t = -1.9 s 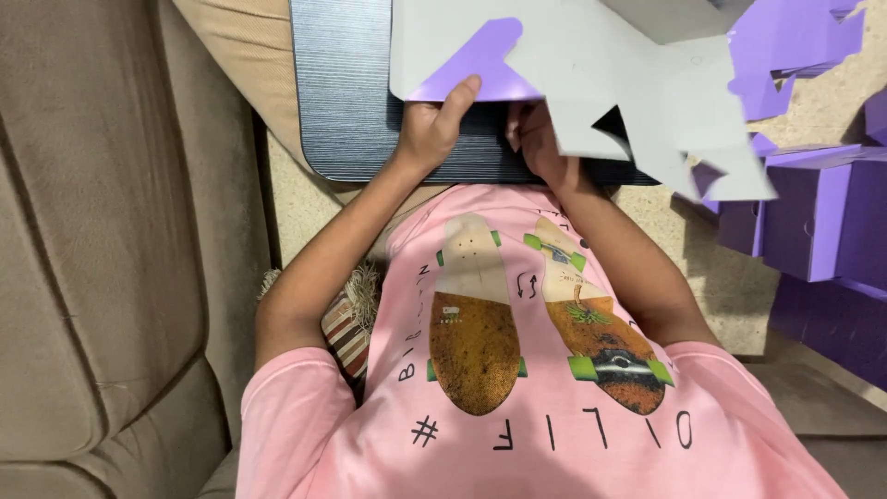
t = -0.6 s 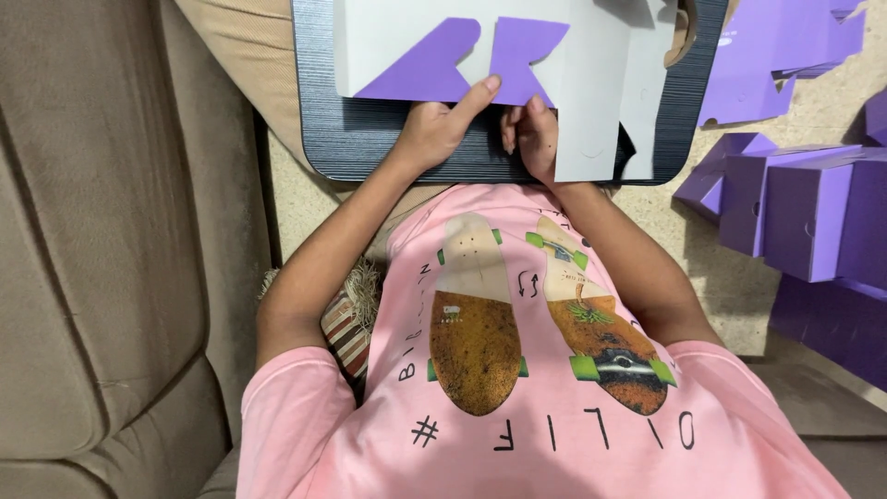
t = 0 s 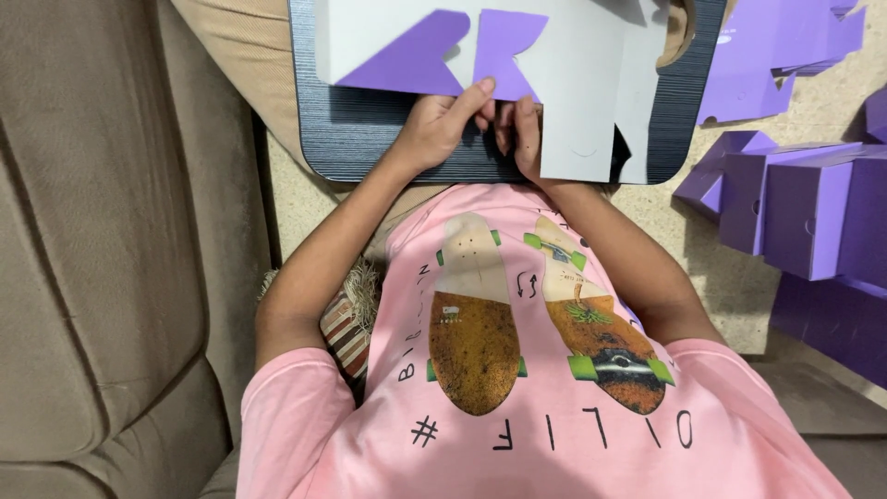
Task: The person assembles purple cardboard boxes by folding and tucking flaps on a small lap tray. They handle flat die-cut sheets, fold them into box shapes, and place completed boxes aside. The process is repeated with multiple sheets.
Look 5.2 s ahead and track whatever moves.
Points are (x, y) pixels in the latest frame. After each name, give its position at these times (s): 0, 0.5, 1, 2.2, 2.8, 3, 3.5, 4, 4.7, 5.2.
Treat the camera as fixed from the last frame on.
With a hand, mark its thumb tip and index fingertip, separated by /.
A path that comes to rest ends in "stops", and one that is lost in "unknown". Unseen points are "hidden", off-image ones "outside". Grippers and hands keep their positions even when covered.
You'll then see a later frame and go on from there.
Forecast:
purple cardboard box with grey interior: (506, 46) (505, 41) (490, 41) (485, 39) (477, 36) (478, 36) (463, 35) (450, 34) outside outside
left hand: (488, 88)/(493, 120) (502, 85)/(502, 118) (478, 77)/(478, 59) (478, 83)/(473, 105) (485, 77)/(483, 106) (492, 81)/(499, 108) (489, 77)/(502, 85) (500, 89)/(506, 68) (511, 72)/(517, 91) (509, 79)/(511, 94)
right hand: (522, 96)/(501, 140) (514, 90)/(501, 137) (567, 106)/(514, 123) (532, 87)/(505, 128) (539, 84)/(514, 126) (543, 82)/(517, 125) (553, 74)/(527, 127) (565, 74)/(525, 129) (562, 84)/(566, 103) (599, 60)/(562, 101)

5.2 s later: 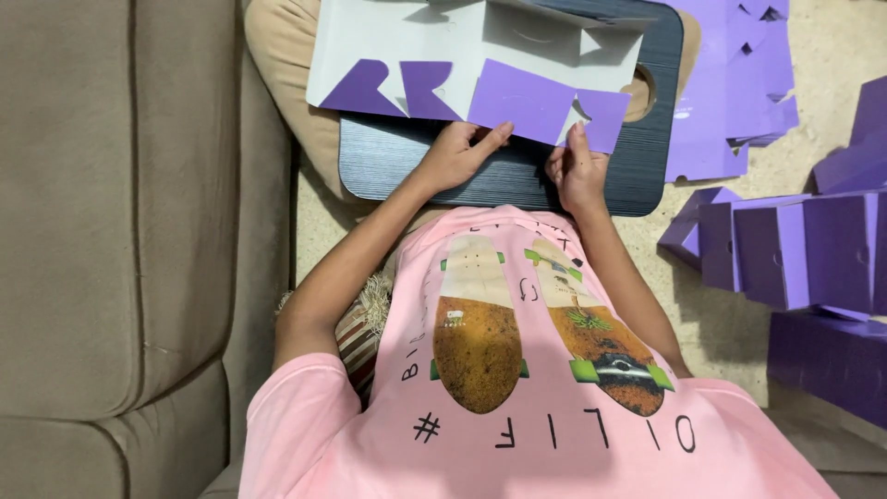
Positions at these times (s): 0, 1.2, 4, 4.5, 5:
purple cardboard box with grey interior: (478, 58) (475, 66) (470, 70) (469, 71) (515, 95)
left hand: (508, 128)/(510, 142) (507, 132)/(501, 174) unknown
right hand: (580, 123)/(551, 155) (616, 145)/(586, 165) (612, 128)/(590, 148) (612, 131)/(590, 151) (640, 178)/(605, 198)

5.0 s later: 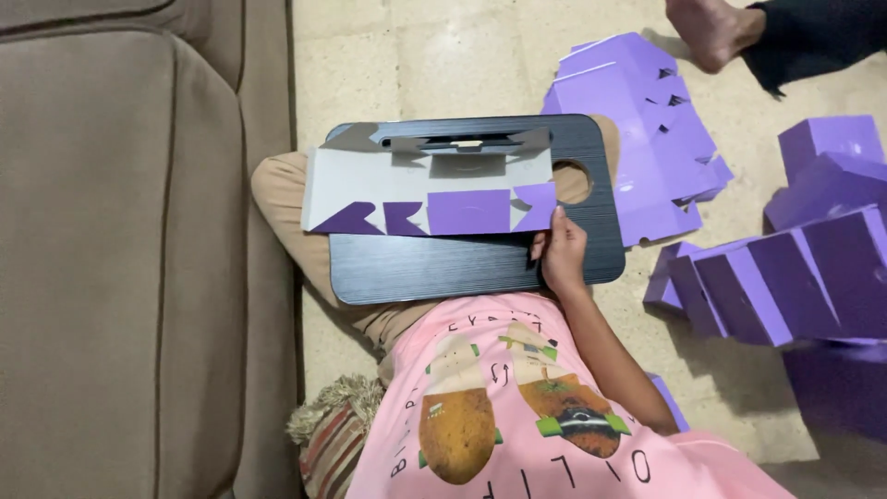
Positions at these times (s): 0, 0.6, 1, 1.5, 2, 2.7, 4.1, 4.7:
purple cardboard box with grey interior: (432, 180) (381, 216) (388, 201) (368, 224) (367, 225) (397, 193) (384, 206) (388, 196)
left hand: (164, 285)/(117, 208) (399, 278)/(411, 219) (408, 237)/(407, 233) (414, 211)/(411, 213) (423, 212)/(425, 208) (393, 188)/(423, 177) (448, 239)/(421, 197) (451, 231)/(467, 238)
right hand: (559, 208)/(539, 234) (496, 239)/(493, 230) (524, 216)/(514, 215) (489, 198)/(490, 172) (455, 207)/(458, 176) (491, 217)/(493, 214) (518, 222)/(519, 241) (472, 224)/(477, 246)

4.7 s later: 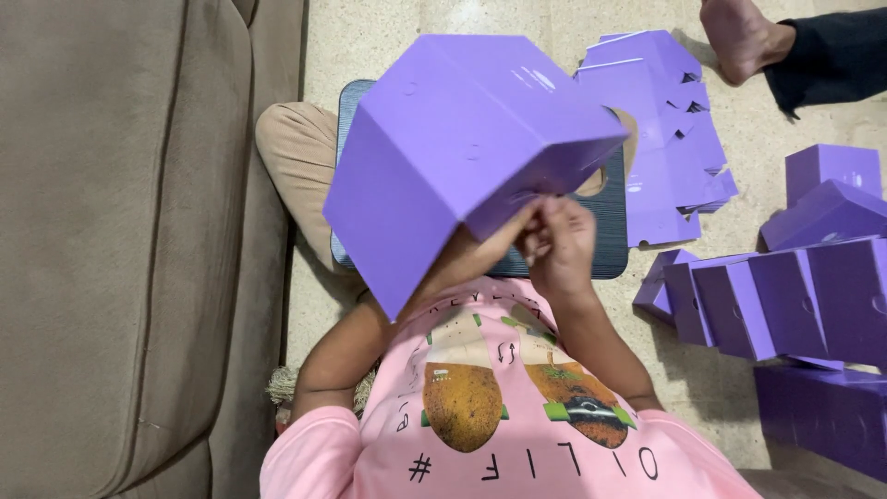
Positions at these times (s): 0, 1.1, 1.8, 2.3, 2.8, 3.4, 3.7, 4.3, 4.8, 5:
purple cardboard box with grey interior: (464, 152) (533, 170) (563, 172) (554, 168) (563, 140) (584, 162) (571, 162) (553, 155) (548, 155) (548, 167)
left hand: (513, 206)/(524, 219) (450, 213)/(451, 202) (474, 175)/(474, 179) (484, 186)/(482, 181) (529, 213)/(518, 207) (520, 193)/(539, 209) (497, 185)/(537, 173) (509, 197)/(530, 180) (529, 206)/(556, 189) (561, 242)/(564, 212)
right hand: (543, 204)/(539, 227) (555, 237)/(573, 218) (608, 188)/(628, 172) (559, 200)/(585, 171) (577, 192)/(576, 194) (574, 194)/(609, 191) (567, 203)/(589, 218) (614, 200)/(613, 209) (582, 194)/(578, 192) (555, 164)/(560, 184)

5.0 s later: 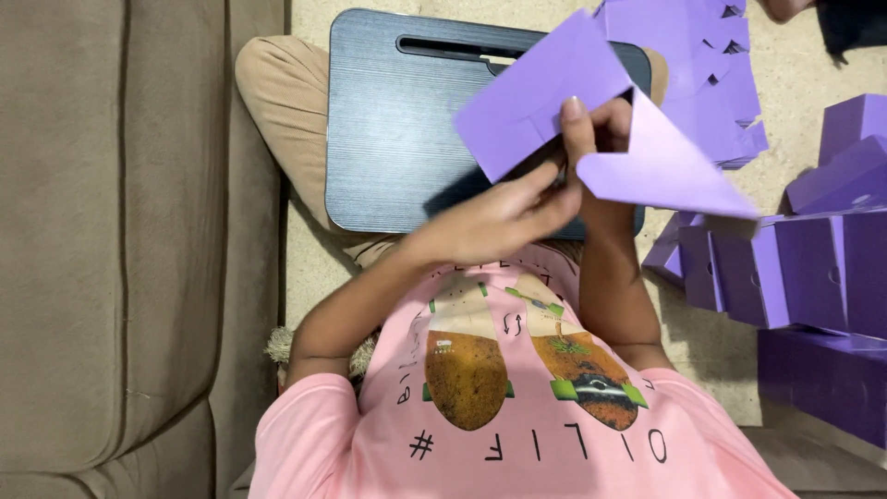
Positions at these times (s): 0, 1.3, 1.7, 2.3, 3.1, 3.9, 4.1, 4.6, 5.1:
purple cardboard box with grey interior: (568, 111) (503, 122) (505, 122) (502, 126) (503, 137) (502, 136) (507, 142) stops
left hand: (582, 201)/(585, 164) (442, 86)/(455, 51) (456, 90)/(464, 55) (464, 93)/(468, 46) (464, 102)/(474, 57) (465, 105)/(476, 68) (447, 144)/(467, 105) (468, 172)/(469, 150) (457, 186)/(452, 159)
right hand: (577, 106)/(581, 131) (585, 147)/(591, 119) (586, 105)/(579, 118) (574, 132)/(571, 139) (574, 143)/(572, 143) (566, 149)/(566, 152) (559, 162)/(560, 154) (575, 187)/(578, 157) (544, 195)/(546, 188)

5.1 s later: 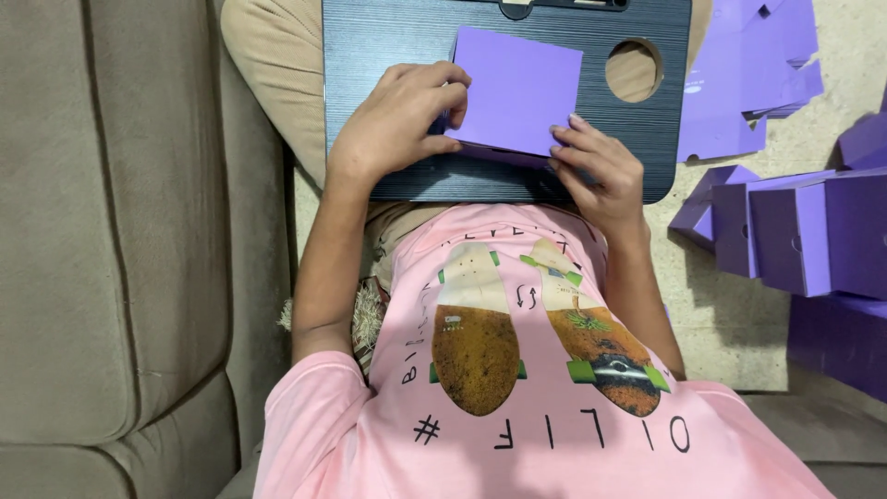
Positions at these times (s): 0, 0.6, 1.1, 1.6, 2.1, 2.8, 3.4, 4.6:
purple cardboard box with grey interior: (513, 100) (515, 98) (570, 92) hidden hidden hidden hidden hidden
flat purple die-cut sheet: (746, 62) (746, 62) (746, 62) (746, 62) (746, 62) (746, 62) (781, 41) (808, 20)
left hand: (455, 153)/(448, 124) (452, 158)/(446, 127) (492, 107)/(490, 79) (479, 73)/(456, 21) (476, 67)/(453, 17) (448, 56)/(428, 7) (457, 54)/(434, 2) (444, 63)/(420, 13)
right hand: (551, 160)/(554, 153) (547, 171)/(546, 157) (633, 141)/(620, 127) unknown

